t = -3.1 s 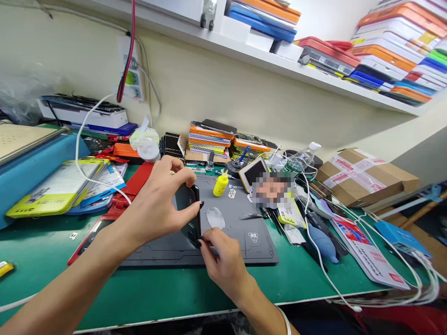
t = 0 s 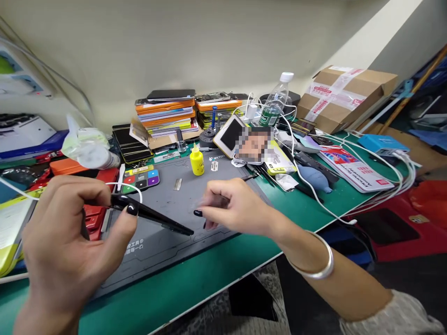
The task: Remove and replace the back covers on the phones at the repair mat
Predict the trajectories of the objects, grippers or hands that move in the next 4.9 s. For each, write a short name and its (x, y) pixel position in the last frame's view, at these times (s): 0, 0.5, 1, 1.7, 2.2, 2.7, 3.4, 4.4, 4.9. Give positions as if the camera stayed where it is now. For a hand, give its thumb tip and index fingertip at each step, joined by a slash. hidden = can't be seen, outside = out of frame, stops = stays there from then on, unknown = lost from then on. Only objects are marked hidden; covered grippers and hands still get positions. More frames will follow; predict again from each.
black smartphone body: (152, 215) (162, 212) (176, 208) (184, 207) (188, 212) (185, 215) (190, 216) (184, 214) (185, 218)
black phone back cover: (152, 218) (160, 214) (167, 211) (169, 212) (172, 219) (167, 222) (173, 219) (168, 223) (172, 222)
translucent plastic pry pick: (201, 203) (191, 213) (200, 207) (195, 218) (201, 232) (201, 236) (208, 230) (200, 232) (202, 234)
left hand: (131, 206)/(110, 203) (153, 203)/(136, 201) (168, 194)/(153, 192) (185, 204)/(172, 199) (186, 212)/(169, 200) (181, 217)/(169, 208) (186, 214)/(183, 204) (181, 219)/(185, 202) (180, 221)/(183, 201)
right hand: (200, 210)/(208, 213) (183, 212)/(187, 220) (189, 207)/(199, 216) (197, 220)/(203, 226) (204, 233)/(207, 238) (208, 236)/(212, 245) (207, 228)/(207, 233) (199, 230)/(205, 241) (201, 234)/(206, 240)

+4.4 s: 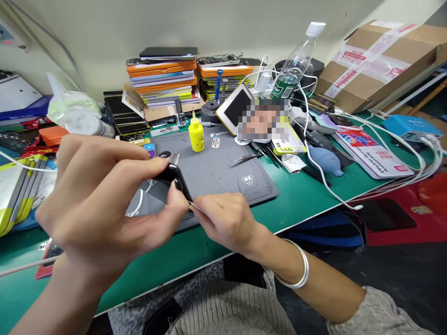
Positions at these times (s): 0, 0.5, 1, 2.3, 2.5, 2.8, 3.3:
black smartphone body: (175, 184) (178, 189) (175, 185) (174, 197) (165, 195) (152, 201) (173, 170)
black phone back cover: (155, 193) (162, 194) (161, 191) (158, 200) (130, 207) (98, 217) (92, 193)
translucent plastic pry pick: (196, 207) (199, 209) (199, 213) (205, 174) stops
left hand: (173, 191)/(175, 169) (173, 193)/(175, 171) (172, 192)/(172, 168) (159, 213)/(180, 175) (147, 217)/(157, 170) (141, 218)/(118, 162) (141, 199)/(104, 133)
right hand: (195, 205)/(201, 216) (197, 209)/(203, 215) (203, 211)/(206, 217) (194, 209)/(177, 154) (180, 216)/(152, 166) (173, 233)/(133, 176) (169, 202)/(159, 156)

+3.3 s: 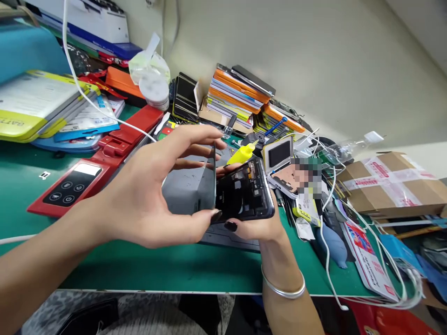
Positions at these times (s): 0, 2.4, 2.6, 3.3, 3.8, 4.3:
black smartphone body: (243, 193) (328, 201) (317, 201) (248, 196) (185, 198) (194, 213)
black phone back cover: (193, 184) (193, 202) (188, 141) (196, 129) stops
left hand: (208, 206)/(233, 136) (190, 190)/(175, 173) (190, 146)/(175, 129) (219, 219)/(220, 168) (157, 210)/(183, 207) (159, 229)/(185, 187)
right hand: (225, 222)/(231, 170) (403, 219)/(369, 179) (393, 207)/(352, 169) (298, 180)/(261, 159) (228, 210)/(226, 184) (249, 192)/(236, 190)

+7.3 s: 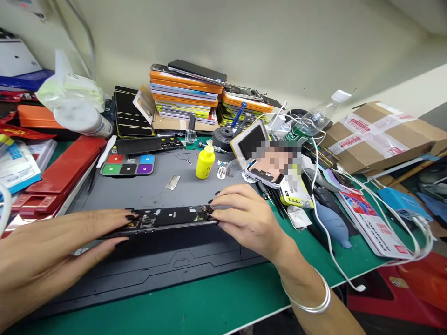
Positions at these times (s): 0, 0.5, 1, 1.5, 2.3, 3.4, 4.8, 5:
black smartphone body: (164, 221) (165, 229) (166, 228) (144, 241) (169, 214) (177, 217) (168, 221) (141, 243)
right hand: (217, 215)/(214, 219) (233, 204)/(234, 215) (245, 193)/(254, 210) (165, 280)/(163, 209) (201, 179)/(141, 202) (208, 185)/(152, 207) (197, 206)/(153, 208) (149, 276)/(151, 207)

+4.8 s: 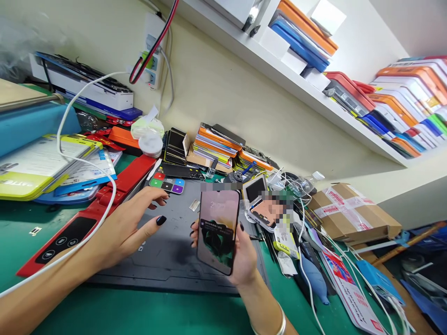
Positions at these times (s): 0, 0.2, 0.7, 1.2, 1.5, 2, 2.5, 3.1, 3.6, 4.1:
black smartphone body: (218, 228) (192, 240) (182, 255) (179, 252) (178, 250) (178, 250) (175, 252) (175, 252) (174, 253) (184, 248)
translucent plastic pry pick: hidden hidden hidden hidden (259, 224) (255, 221) (254, 226) (251, 233) stops
slim dark hand tool: hidden hidden hidden hidden hidden hidden hidden (291, 241) (278, 263) (268, 229)
left hand: (163, 216)/(169, 198) (159, 221)/(172, 199) (156, 275)/(178, 229) (155, 258)/(175, 225) (157, 259)/(174, 225) (160, 257)/(174, 225) (157, 262)/(170, 227) (158, 257)/(172, 232) (159, 255)/(172, 229) (158, 261)/(175, 226)
right hand: (235, 223)/(203, 220) (190, 266)/(196, 219) (208, 241)/(203, 233) (242, 219)/(243, 233) (250, 220)/(247, 220) (265, 217)/(262, 214) (269, 239)/(267, 241) (302, 254)/(293, 251) (288, 271)/(280, 265) (263, 233)/(266, 240)

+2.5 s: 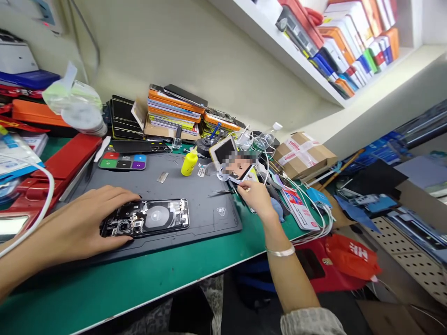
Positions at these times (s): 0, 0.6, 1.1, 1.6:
black smartphone body: (147, 218) (147, 218) (145, 218) (156, 211)
slim dark hand tool: hidden (255, 183) (244, 202) (239, 181)
right hand: (239, 187)/(238, 189) (263, 190)/(257, 191) (251, 205)/(246, 203) (236, 185)/(239, 190)

